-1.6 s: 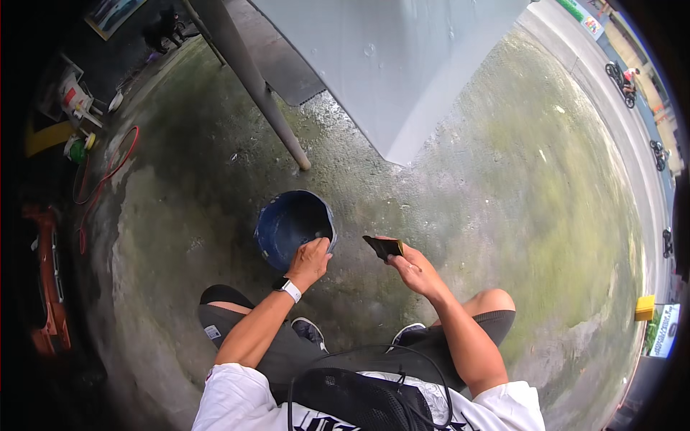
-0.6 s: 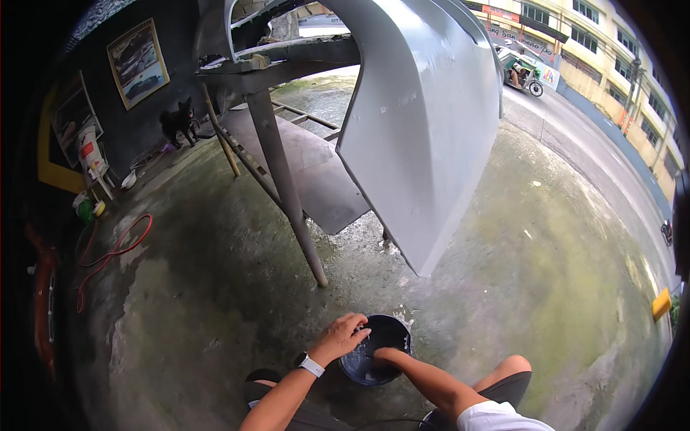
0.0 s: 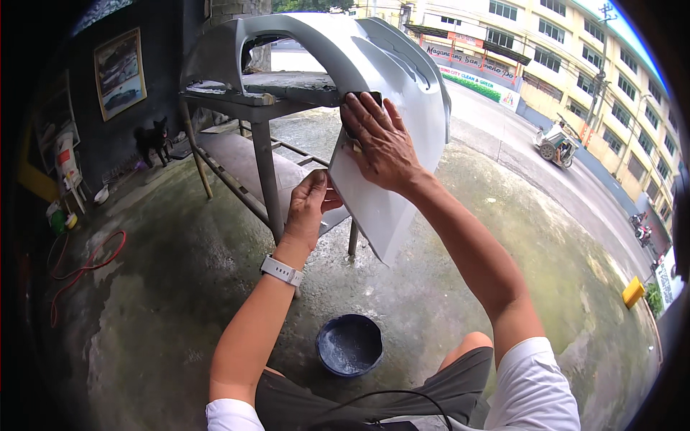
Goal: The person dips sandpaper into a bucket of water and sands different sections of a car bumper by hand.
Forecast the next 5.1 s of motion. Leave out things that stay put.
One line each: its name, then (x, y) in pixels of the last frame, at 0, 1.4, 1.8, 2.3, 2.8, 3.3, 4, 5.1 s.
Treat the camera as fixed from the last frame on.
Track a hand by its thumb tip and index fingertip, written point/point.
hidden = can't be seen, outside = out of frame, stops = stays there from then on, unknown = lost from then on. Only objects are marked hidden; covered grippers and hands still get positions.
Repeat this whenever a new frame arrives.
black folded sandpaper: (364, 108) (356, 117) (364, 195) (363, 205) (376, 222) (370, 172) (345, 151) (378, 257)
left hand: (322, 174)/(333, 176) (329, 181)/(337, 176) (333, 180)/(341, 173) (331, 181)/(339, 174) (336, 179)/(338, 187) (330, 177)/(334, 187) (325, 181)/(332, 176) (334, 174)/(332, 168)
right hand: (353, 148)/(346, 110) (360, 154)/(341, 116) (362, 227)/(349, 194) (359, 236)/(349, 203) (365, 248)/(361, 213) (362, 205)/(359, 167) (344, 188)/(335, 146) (356, 283)/(369, 250)

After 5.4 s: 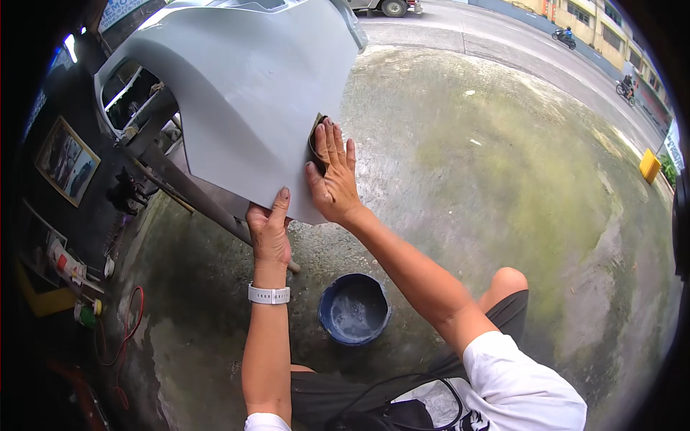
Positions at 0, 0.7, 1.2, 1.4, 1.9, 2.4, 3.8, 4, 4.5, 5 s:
black folded sandpaper: (318, 142) (333, 88) (236, 68) (228, 77) (198, 39) (367, 262) (293, 174) (256, 68) (288, 104) (369, 184)
left hand: (286, 189)/(276, 177) (281, 188)/(273, 176) (287, 193)/(276, 179) (288, 196)/(275, 181) (307, 203)/(295, 183) (296, 199)/(278, 180) (198, 146)/(208, 142) (215, 137)/(221, 138) (235, 142)/(218, 134) (231, 142)/(216, 132)
right hand: (307, 172)/(320, 129) (317, 113)/(332, 81) (230, 110)/(226, 62) (225, 118)/(220, 69) (183, 75)/(186, 39) (364, 274)/(352, 247) (300, 210)/(272, 176) (254, 102)/(245, 56) (282, 134)/(277, 89) (359, 202)/(352, 166)

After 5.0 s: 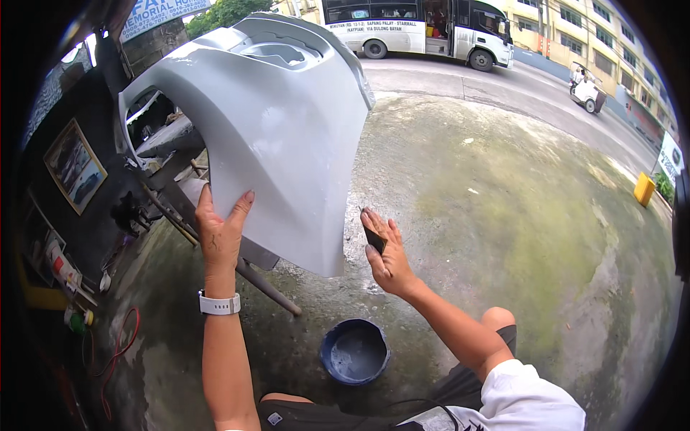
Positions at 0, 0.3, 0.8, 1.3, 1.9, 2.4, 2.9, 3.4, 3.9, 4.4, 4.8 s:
black folded sandpaper: (373, 237) (356, 343) (352, 352) (310, 100) (331, 98) (353, 133) (353, 142) (353, 135) (334, 163) (277, 115) (267, 94)
left hand: (251, 190)/(236, 178) (226, 159)/(191, 121) (236, 100)/(234, 63) (274, 128)/(271, 110) (278, 126)/(275, 104) (277, 123)/(273, 101) (277, 122)/(271, 101) (278, 126)/(271, 105) (267, 120)/(277, 99) (213, 80)/(224, 69) (199, 78)/(211, 51)
right hand: (363, 253)/(358, 219) (348, 348)/(351, 347) (350, 339)/(346, 343) (288, 105)/(316, 88) (309, 105)/(334, 95) (337, 133)/(358, 136) (343, 138)/(362, 144) (342, 134)/(361, 135) (315, 165)/(343, 161) (235, 132)/(276, 104) (236, 115)/(259, 87)

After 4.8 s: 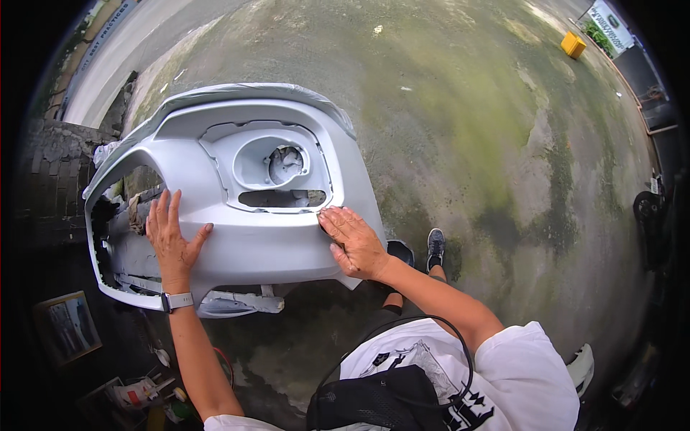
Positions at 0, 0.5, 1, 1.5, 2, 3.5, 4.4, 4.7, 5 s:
black folded sandpaper: (327, 221) (262, 226) (342, 217) (344, 219) (348, 163) (347, 162) (354, 201) (335, 228) (364, 156)
left hand: (215, 228)/(184, 193) (214, 228)/(165, 190) (218, 223)/(168, 188) stops
right hand: (325, 250)/(314, 219) (268, 246)/(257, 219) (350, 229)/(330, 211) (355, 228)/(330, 211) (366, 180)/(336, 161) (374, 181)/(339, 173) (364, 221)/(333, 203) (347, 235)/(316, 209) (379, 172)/(352, 149)

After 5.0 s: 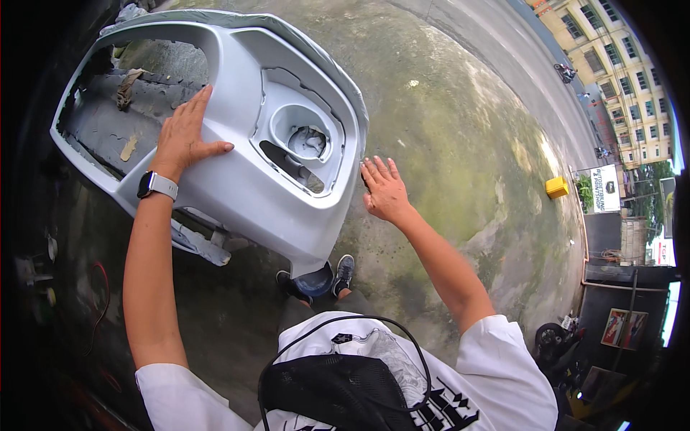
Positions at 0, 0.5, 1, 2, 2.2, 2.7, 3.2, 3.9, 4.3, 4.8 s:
black folded sandpaper: (365, 178) (441, 279) (464, 275) (405, 214) (379, 215) (365, 210) (331, 197) (281, 184) (306, 219) (305, 226)
left hand: (225, 147)/(210, 86) (300, 214)/(301, 184) (307, 222)/(297, 195) (302, 231)/(277, 224) (311, 231)/(282, 232) (305, 246)/(270, 272) (299, 237)/(258, 240) (303, 234)/(272, 235) (295, 236)/(267, 234) (289, 238)/(261, 233)
right hand: (369, 197)/(361, 167) (440, 280)/(437, 275) (466, 275)/(461, 279) (406, 216)/(399, 219) (386, 220)/(381, 221) (357, 220)/(355, 211) (339, 201)/(331, 198) (288, 197)/(265, 177) (312, 227)/(296, 225) (315, 233)/(299, 235)

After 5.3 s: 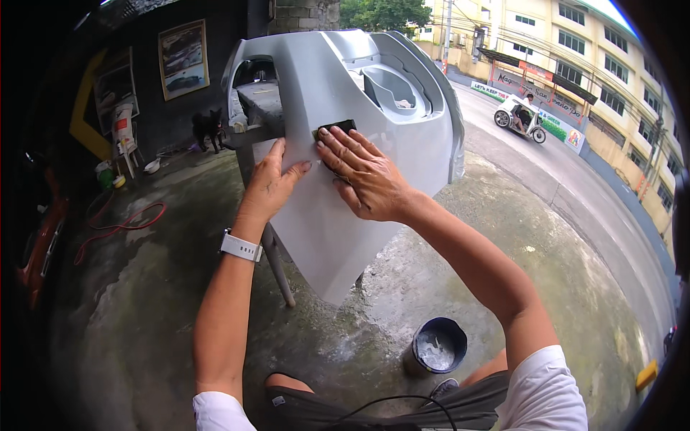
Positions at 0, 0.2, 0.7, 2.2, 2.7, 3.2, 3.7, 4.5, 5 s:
black folded sandpaper: (334, 135) (348, 99) (403, 146) (430, 182) (429, 174) (429, 166) (387, 218) (410, 198) (344, 306)
left hand: (309, 160)/(293, 144) (315, 157)/(300, 141) (332, 161)/(301, 147) (312, 161)/(290, 148) (312, 161)/(287, 145) (292, 156)/(255, 134) (313, 159)/(285, 143) stops
right hand: (340, 182)/(319, 143) (346, 132)/(328, 96) (400, 179)/(389, 142) (415, 200)/(433, 171) unknown

